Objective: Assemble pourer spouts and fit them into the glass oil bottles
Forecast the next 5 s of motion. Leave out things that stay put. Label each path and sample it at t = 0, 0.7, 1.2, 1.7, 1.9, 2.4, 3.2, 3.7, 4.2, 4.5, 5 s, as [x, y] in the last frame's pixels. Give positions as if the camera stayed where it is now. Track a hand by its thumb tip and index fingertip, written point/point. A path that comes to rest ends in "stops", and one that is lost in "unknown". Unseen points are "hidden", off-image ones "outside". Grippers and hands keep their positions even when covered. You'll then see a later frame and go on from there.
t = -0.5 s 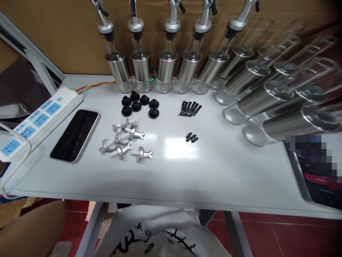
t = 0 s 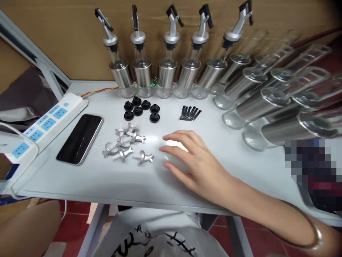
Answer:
silver spout body: [144, 158] [171, 156] [172, 157] [180, 161] [179, 161] [178, 161] [171, 159] [172, 161] [171, 162] [174, 165] [174, 170]
small black spout tip: hidden hidden hidden hidden hidden [191, 135] [189, 141] [187, 142] [188, 145] [190, 153] [191, 163]
right hand: [168, 162]/[160, 152] [178, 151]/[172, 152] [183, 145]/[178, 145] [199, 130]/[190, 132] [201, 132]/[189, 138] [198, 133]/[188, 136] [190, 141]/[188, 142] [189, 145]/[190, 148] [189, 147]/[189, 137] [191, 154]/[175, 134] [190, 165]/[185, 157]

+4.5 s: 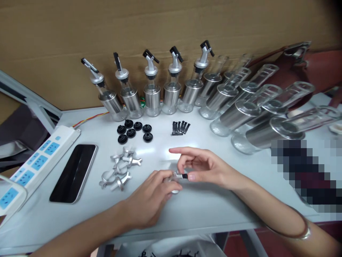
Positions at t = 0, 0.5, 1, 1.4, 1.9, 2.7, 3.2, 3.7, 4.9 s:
silver spout body: [176, 180] [176, 186] [182, 173] [182, 171] [182, 168] [179, 167] [177, 168] [177, 166] [180, 187]
small black spout tip: [185, 176] [188, 186] [198, 177] [197, 175] [197, 174] [193, 172] [191, 170] [191, 171] [198, 194]
black rubber stopper: [122, 138] [122, 138] [122, 138] [123, 139] [152, 163] [161, 172] [161, 172] [162, 169] [166, 189]
left hand: [169, 193]/[181, 188] [169, 196]/[176, 178] [117, 134]/[119, 133] [119, 135]/[120, 138] [148, 157]/[145, 164] [160, 165]/[154, 172] [159, 164]/[157, 167] [162, 174]/[161, 163] [168, 200]/[165, 185]
right hand: [186, 179]/[168, 157] [188, 188]/[181, 181] [191, 182]/[189, 172] [192, 179]/[190, 169] [195, 176]/[190, 166] [188, 174]/[187, 165] [187, 173]/[183, 164] [187, 173]/[184, 165] [198, 197]/[190, 188]

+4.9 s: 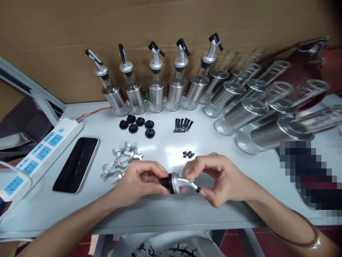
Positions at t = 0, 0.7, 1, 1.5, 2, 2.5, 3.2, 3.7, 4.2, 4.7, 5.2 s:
silver spout body: [181, 183] [180, 186] [180, 185] [179, 185] [175, 167] [176, 178] [173, 179] [177, 193] [175, 194] [174, 197] [176, 198]
small black spout tip: [198, 190] [197, 193] [196, 193] [194, 191] [188, 172] [183, 180] [176, 192] [177, 207] [179, 208] stops
black rubber stopper: [167, 183] [167, 186] [167, 185] [166, 184] [163, 168] [170, 171] [169, 167] [176, 180] [173, 183] [172, 186] [173, 187]
left hand: [168, 195]/[166, 179] [169, 196]/[168, 183] [172, 195]/[168, 184] [174, 193]/[169, 184] [168, 176]/[165, 166] [165, 173]/[160, 166] [168, 179]/[166, 164] [169, 188]/[172, 176] [166, 186]/[169, 177] [165, 186]/[168, 180] [165, 187]/[169, 181]
right hand: [198, 193]/[191, 184] [196, 197]/[195, 189] [196, 198]/[193, 189] [195, 197]/[191, 187] [188, 179]/[180, 169] [175, 187]/[177, 183] [176, 208]/[180, 177] [177, 210]/[177, 178] [175, 213]/[174, 179] [172, 203]/[174, 184] [173, 200]/[173, 185]

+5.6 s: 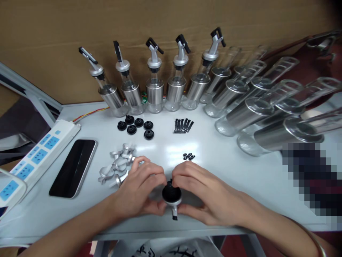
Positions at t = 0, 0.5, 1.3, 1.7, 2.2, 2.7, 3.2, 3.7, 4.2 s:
silver spout body: [174, 206] [174, 213] [175, 213] [175, 206] [174, 206] [174, 194] [173, 188] [173, 180] [170, 179]
small black spout tip: [175, 218] [175, 225] [176, 224] [176, 214] [174, 214] [179, 208] [182, 201] [176, 170] [165, 166]
black rubber stopper: [172, 193] [173, 199] [173, 199] [174, 194] [173, 195] [168, 183] [165, 181] [166, 187] [167, 193]
left hand: [164, 189]/[166, 185] [170, 198]/[168, 195] [167, 197]/[167, 196] [163, 191]/[170, 196] [165, 191]/[170, 196] [164, 186]/[163, 182] [170, 190]/[171, 179] [169, 188]/[176, 186] [177, 202]/[173, 185]
right hand: [174, 209]/[172, 194] [176, 210]/[173, 199] [178, 209]/[173, 203] [178, 202]/[172, 196] [178, 201]/[174, 199] [180, 197]/[170, 184] [182, 197]/[168, 180] [183, 175]/[174, 177] [178, 162]/[183, 150]

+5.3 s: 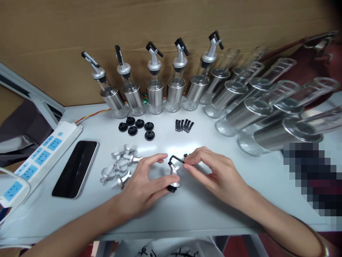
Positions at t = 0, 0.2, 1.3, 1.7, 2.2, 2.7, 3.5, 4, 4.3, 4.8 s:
small black spout tip: [170, 163] [171, 164] [170, 162] [170, 164] [169, 161] [170, 162] [170, 163] [167, 165] [165, 166] [161, 164]
black plastic lever: [177, 158] [177, 162] [177, 163] [176, 164] [177, 164] [178, 165] [179, 165] [173, 165] [171, 167] [169, 165]
left hand: [167, 184]/[177, 179] [167, 184]/[177, 180] [164, 181]/[174, 178] [164, 184]/[174, 181] [165, 184]/[174, 178] [166, 185]/[175, 180] [167, 191]/[177, 183] [169, 193]/[176, 183] [168, 191]/[175, 183] [168, 188]/[172, 179]
right hand: [187, 163]/[190, 172] [185, 168]/[188, 175] [177, 186]/[173, 164] [174, 187]/[180, 177] [173, 185]/[178, 172] [176, 187]/[177, 168] [185, 174]/[177, 172] [179, 191]/[173, 173] [179, 189]/[174, 176] [181, 180]/[176, 178]

